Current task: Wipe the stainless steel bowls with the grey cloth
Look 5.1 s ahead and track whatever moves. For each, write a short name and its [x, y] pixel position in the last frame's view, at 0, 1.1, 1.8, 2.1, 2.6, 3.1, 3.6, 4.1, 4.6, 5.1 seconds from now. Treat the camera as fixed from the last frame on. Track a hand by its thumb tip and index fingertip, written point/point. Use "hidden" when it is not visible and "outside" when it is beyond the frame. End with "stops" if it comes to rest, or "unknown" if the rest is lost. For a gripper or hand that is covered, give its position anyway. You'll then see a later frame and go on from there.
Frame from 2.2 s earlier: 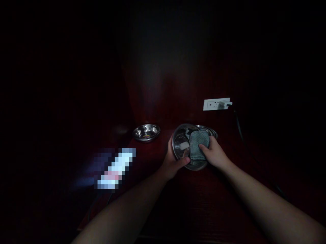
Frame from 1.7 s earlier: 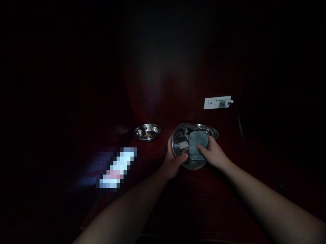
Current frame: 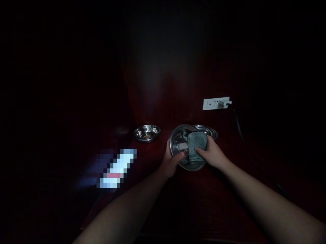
stainless steel bowl with white sticker: [187, 147] [187, 147] [187, 147] [188, 148] [190, 149] [189, 148] [191, 148] [193, 150] [194, 152] [194, 152]
left hand: [184, 153]/[176, 137] [184, 153]/[175, 135] [181, 150]/[173, 135] [183, 151]/[176, 136] [186, 154]/[178, 135] [185, 154]/[176, 135] [191, 159]/[178, 134] [189, 161]/[181, 135] [189, 162]/[182, 136] [192, 166]/[180, 135]

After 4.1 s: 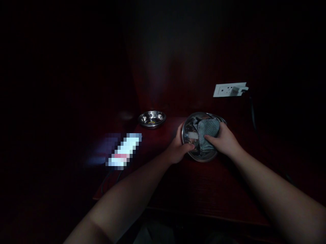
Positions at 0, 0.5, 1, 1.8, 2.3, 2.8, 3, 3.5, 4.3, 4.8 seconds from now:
stainless steel bowl with white sticker: [200, 136] [201, 138] [201, 138] [195, 137] [199, 138] [198, 139] [196, 141] [204, 142] [201, 141] [201, 139]
grey cloth: [208, 133] [209, 133] [209, 131] [204, 136] [205, 137] [206, 139] [204, 140] [207, 138] [206, 140] [208, 137]
left hand: [195, 147]/[187, 122] [195, 148]/[189, 122] [198, 152]/[187, 121] [193, 144]/[181, 123] [200, 146]/[184, 126] [191, 145]/[185, 129] [189, 146]/[186, 131] [208, 156]/[185, 127] [196, 148]/[188, 127] [198, 145]/[187, 124]
right hand: [205, 135]/[211, 125] [206, 134]/[210, 124] [206, 132]/[211, 123] [206, 136]/[207, 129] [207, 138]/[208, 132] [208, 139]/[210, 135] [207, 139]/[208, 135] [208, 137]/[208, 132] stops

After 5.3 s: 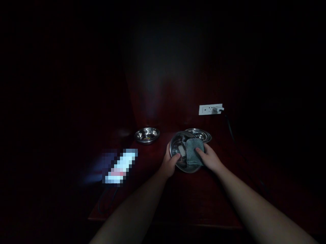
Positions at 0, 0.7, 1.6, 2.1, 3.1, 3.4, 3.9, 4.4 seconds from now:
right hand: [196, 148]/[195, 145] [195, 151]/[195, 147] [196, 148]/[199, 149] [197, 150]/[196, 151] [196, 151]/[195, 151] [196, 151]/[195, 151] [191, 154]/[196, 144] unknown

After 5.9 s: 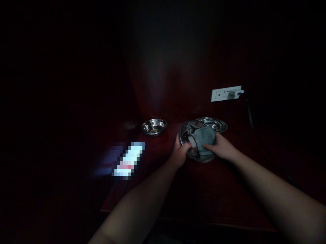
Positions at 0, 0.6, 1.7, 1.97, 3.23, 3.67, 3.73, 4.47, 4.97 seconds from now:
stainless steel bowl with white sticker: [197, 141] [200, 140] [201, 141] [200, 139] [198, 141] [202, 137] [200, 137] [197, 138] [197, 138]
left hand: [191, 143]/[186, 131] [199, 148]/[187, 128] [197, 145]/[189, 129] [202, 149]/[186, 126] [192, 141]/[187, 131] [199, 146]/[184, 126] [200, 147]/[184, 126] [196, 143]/[184, 127] [195, 141]/[185, 128]
right hand: [203, 145]/[207, 134] [209, 137]/[209, 133] [208, 138]/[210, 132] [206, 140]/[207, 132] [205, 139]/[207, 135] [209, 137]/[209, 133] unknown

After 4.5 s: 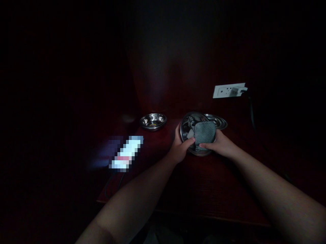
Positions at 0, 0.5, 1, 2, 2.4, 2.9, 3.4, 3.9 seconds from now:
stainless steel bowl with white sticker: [197, 134] [196, 134] [199, 133] [200, 135] [200, 138] [202, 136] [203, 141] [205, 147]
left hand: [195, 138]/[183, 122] [194, 137]/[184, 123] [197, 141]/[180, 121] [203, 146]/[185, 121] [198, 141]/[189, 124] [202, 146]/[188, 122] [197, 146]/[192, 129] [195, 148]/[195, 134]
right hand: [199, 145]/[205, 128] [203, 137]/[206, 131] [204, 135]/[204, 131] unknown

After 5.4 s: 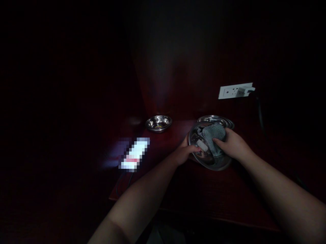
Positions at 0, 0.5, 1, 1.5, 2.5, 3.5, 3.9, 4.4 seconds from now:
left hand: [201, 150]/[198, 133] [200, 147]/[200, 135] [203, 146]/[196, 128] [198, 143]/[196, 130] [200, 145]/[196, 130] [197, 142]/[199, 133] [198, 142]/[201, 135] [198, 145]/[199, 132]

